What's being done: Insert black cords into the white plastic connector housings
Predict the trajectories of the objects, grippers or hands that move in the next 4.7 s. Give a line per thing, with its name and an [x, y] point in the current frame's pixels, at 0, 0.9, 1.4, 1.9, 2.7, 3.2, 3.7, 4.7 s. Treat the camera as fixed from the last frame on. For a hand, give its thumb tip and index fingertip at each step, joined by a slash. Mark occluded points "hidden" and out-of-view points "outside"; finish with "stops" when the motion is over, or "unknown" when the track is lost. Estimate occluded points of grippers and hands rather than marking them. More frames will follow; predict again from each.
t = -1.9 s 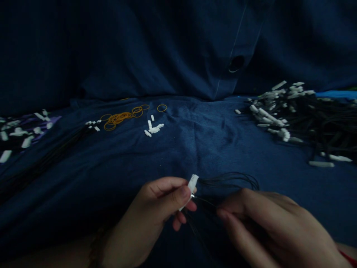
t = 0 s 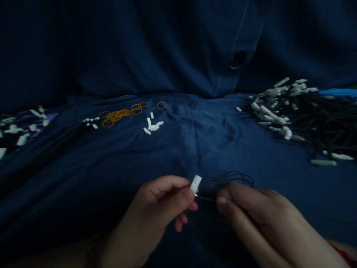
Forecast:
white plastic connector housing: [195, 185] [199, 186] [189, 176] [194, 181] [193, 182] [195, 187] [197, 188] [192, 179]
bunch of looped black cords: [223, 184] [227, 179] [221, 187] [227, 190] [225, 180] [235, 188] [231, 185] [222, 183]
left hand: [194, 187]/[198, 195] [198, 191]/[203, 196] [190, 180]/[193, 183] [193, 185]/[197, 190] [194, 188]/[196, 189] [195, 192]/[198, 193] [196, 193]/[198, 196] [191, 183]/[194, 190]
right hand: [222, 204]/[224, 224] [218, 206]/[213, 213] unknown

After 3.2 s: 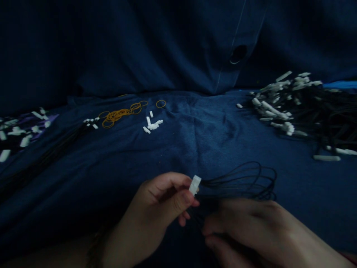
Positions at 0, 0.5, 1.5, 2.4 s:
white plastic connector housing: [195, 185] [196, 186] [191, 177] [195, 182]
bunch of looped black cords: [234, 185] [230, 183] [222, 181] [223, 181]
left hand: [194, 190]/[197, 191] [195, 191]/[197, 194] [190, 181]/[193, 188] [194, 188]/[196, 195]
right hand: [217, 236]/[198, 240] [216, 226]/[207, 240] [218, 230]/[203, 230] [214, 222]/[204, 231]

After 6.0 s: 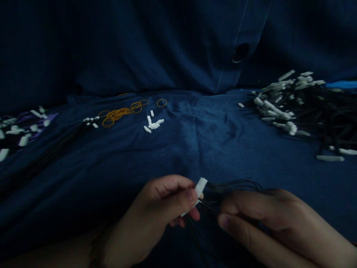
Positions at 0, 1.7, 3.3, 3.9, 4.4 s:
white plastic connector housing: [200, 188] [201, 186] [193, 176] [190, 173] [191, 177]
left hand: [199, 189]/[202, 196] [201, 191]/[204, 198] [192, 179]/[192, 190] [189, 177]/[191, 187] [190, 179]/[192, 191]

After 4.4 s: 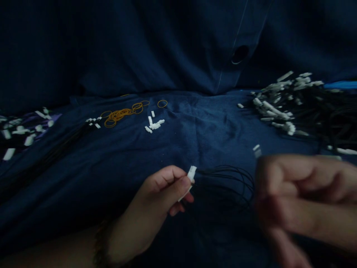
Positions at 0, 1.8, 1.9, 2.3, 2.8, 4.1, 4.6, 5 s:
white plastic connector housing: [191, 175] [201, 186] [201, 185] [202, 186] [202, 186] [189, 172] [183, 168] [184, 168]
bunch of looped black cords: [224, 188] [224, 188] [224, 183] [227, 180] [227, 180] [219, 176] [218, 181] [221, 183]
left hand: [190, 176]/[192, 188] [199, 189]/[199, 201] [199, 190]/[199, 201] [201, 190]/[201, 202] [200, 187]/[201, 202] [188, 175]/[189, 187] [183, 171]/[185, 184] [184, 172]/[186, 185]

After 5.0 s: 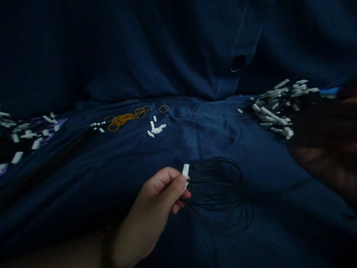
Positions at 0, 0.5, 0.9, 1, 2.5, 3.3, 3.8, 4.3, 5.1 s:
white plastic connector housing: [185, 173] [192, 183] [195, 186] [195, 185] [203, 190] [199, 183] [187, 172] [189, 175] [195, 185]
bunch of looped black cords: [220, 188] [220, 189] [220, 190] [220, 190] [226, 186] [226, 178] [218, 190] [224, 192] [220, 193]
left hand: [185, 176]/[187, 189] [190, 183]/[193, 196] [193, 185]/[195, 200] [193, 185]/[195, 201] [201, 194]/[203, 208] [197, 184]/[198, 198] [187, 175]/[188, 187] [190, 177]/[191, 190] [195, 183]/[196, 199]

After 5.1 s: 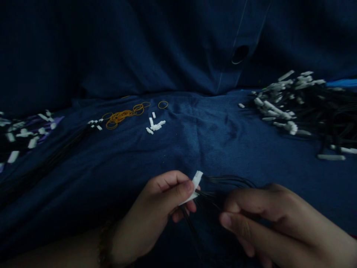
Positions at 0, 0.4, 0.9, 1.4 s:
white plastic connector housing: [196, 182] [199, 183] [203, 182] [204, 182]
bunch of looped black cords: [223, 190] [224, 189] [229, 179] [233, 174]
left hand: [196, 180]/[198, 197] [196, 184]/[196, 198] [201, 187]/[202, 202] [204, 188]/[205, 199]
right hand: [221, 215]/[239, 246] [234, 215]/[227, 229] [215, 205]/[214, 216] [215, 205]/[214, 207]

